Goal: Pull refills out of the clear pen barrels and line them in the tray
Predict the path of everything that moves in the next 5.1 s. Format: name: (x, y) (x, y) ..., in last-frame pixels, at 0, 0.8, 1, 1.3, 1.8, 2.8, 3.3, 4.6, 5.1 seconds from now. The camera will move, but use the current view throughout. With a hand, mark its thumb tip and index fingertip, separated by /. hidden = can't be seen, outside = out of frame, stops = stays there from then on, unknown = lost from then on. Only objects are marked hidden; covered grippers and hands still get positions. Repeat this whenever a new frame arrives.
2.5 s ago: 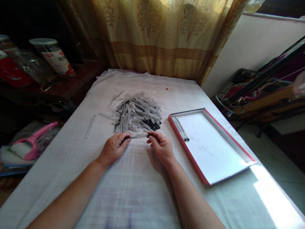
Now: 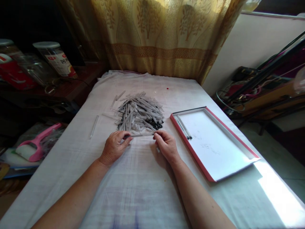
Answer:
clear pen with black end: (142, 135) (143, 134) (143, 135) (144, 133) (148, 132) (144, 137) (151, 126) (180, 121) (180, 121)
left hand: (131, 137)/(130, 137) (131, 137)/(130, 135) (131, 137)/(130, 138) (134, 141)/(130, 136) (132, 138)/(131, 135) (136, 142)/(137, 140) (133, 137)/(133, 129) (131, 137)/(134, 133) (131, 137)/(134, 133)
right hand: (155, 134)/(153, 136) (156, 132)/(154, 132) (156, 131)/(155, 131) (156, 133)/(158, 133) (163, 132)/(161, 133) (155, 141)/(151, 141) (161, 132)/(158, 132) (188, 127)/(187, 123) (159, 119)/(158, 119)

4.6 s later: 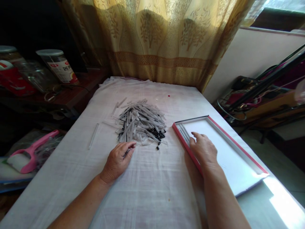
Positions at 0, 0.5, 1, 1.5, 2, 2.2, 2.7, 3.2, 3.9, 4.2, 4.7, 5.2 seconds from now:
thin black pen refill: hidden hidden hidden hidden (165, 132) (174, 131) (169, 135) (151, 140) hidden hidden hidden hidden
right hand: (192, 137)/(191, 133) (162, 128)/(161, 128) (160, 143)/(159, 144) (159, 135)/(160, 132) (169, 132)/(167, 132) (185, 130)/(183, 129) (184, 130)/(184, 131) (156, 140)/(155, 139) (161, 145)/(158, 144) (159, 149)/(157, 148) (155, 146)/(154, 145) (155, 149)/(153, 147)

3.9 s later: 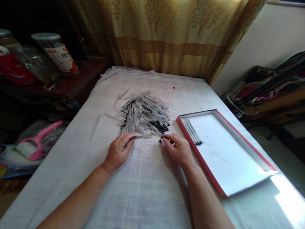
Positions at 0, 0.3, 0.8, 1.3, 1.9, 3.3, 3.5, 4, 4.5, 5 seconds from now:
clear pen with black end: (143, 136) (145, 137) (148, 137) (148, 138) (149, 141) (148, 138) (148, 139) (149, 139) (150, 142) (181, 140)
left hand: (133, 140)/(138, 136) (135, 141)/(138, 137) (136, 143)/(140, 139) (136, 143)/(140, 139) (139, 145)/(141, 141) (138, 144)/(138, 141) (138, 143)/(135, 143) (138, 142)/(135, 144) (141, 144)/(138, 143) (147, 138)/(148, 134)
right hand: (163, 138)/(161, 137) (162, 142)/(159, 141) (158, 139)/(157, 138) (158, 142)/(156, 140) (159, 139)/(160, 151) (162, 140)/(159, 139) (162, 140)/(160, 140) (163, 139)/(161, 140) (161, 140)/(160, 135) (183, 129)/(181, 131)

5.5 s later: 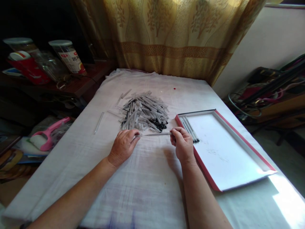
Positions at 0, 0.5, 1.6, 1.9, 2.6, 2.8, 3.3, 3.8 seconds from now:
clear pen with black end: (156, 134) (151, 135) (190, 111) (198, 121) (193, 123) stops
left hand: (138, 136)/(139, 134) (139, 139)/(140, 136) (135, 134)/(137, 127) (135, 135)/(138, 129) (136, 136)/(139, 131) stops
right hand: (173, 129)/(171, 133) (163, 133)/(161, 135) (198, 123)/(197, 122) (205, 130)/(203, 127) (199, 132)/(196, 129) (195, 127)/(193, 124) (160, 123)/(162, 125) (176, 126)/(175, 126)

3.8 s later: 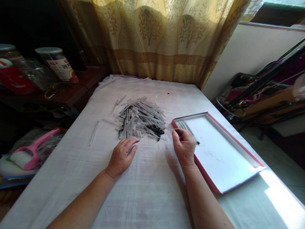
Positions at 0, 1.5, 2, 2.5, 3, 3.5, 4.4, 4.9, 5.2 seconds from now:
thin black pen refill: hidden (165, 115) (172, 128) (164, 131) (149, 137) hidden hidden hidden hidden
right hand: (174, 131)/(174, 132) (173, 115)/(172, 116) (182, 121)/(182, 123) (178, 122)/(177, 124) (154, 139)/(151, 133) (163, 141)/(158, 139) (156, 142)/(155, 142) stops

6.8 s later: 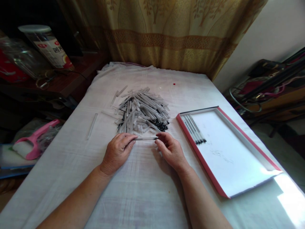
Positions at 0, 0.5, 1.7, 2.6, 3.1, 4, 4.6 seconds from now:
clear pen with black end: (146, 139) (144, 138) (146, 138) (148, 141) (151, 136) (150, 142) (149, 144)
left hand: (134, 141)/(137, 137) (135, 141)/(136, 136) (133, 139)/(131, 143) (138, 143)/(139, 141) (134, 138)/(137, 133) (139, 143)/(140, 139) (140, 145)/(141, 143)
right hand: (157, 141)/(155, 137) (158, 140)/(156, 138) (161, 137)/(160, 136) (159, 139)/(157, 132) (164, 138)/(162, 139) (161, 144)/(157, 143) (160, 144)/(157, 144)

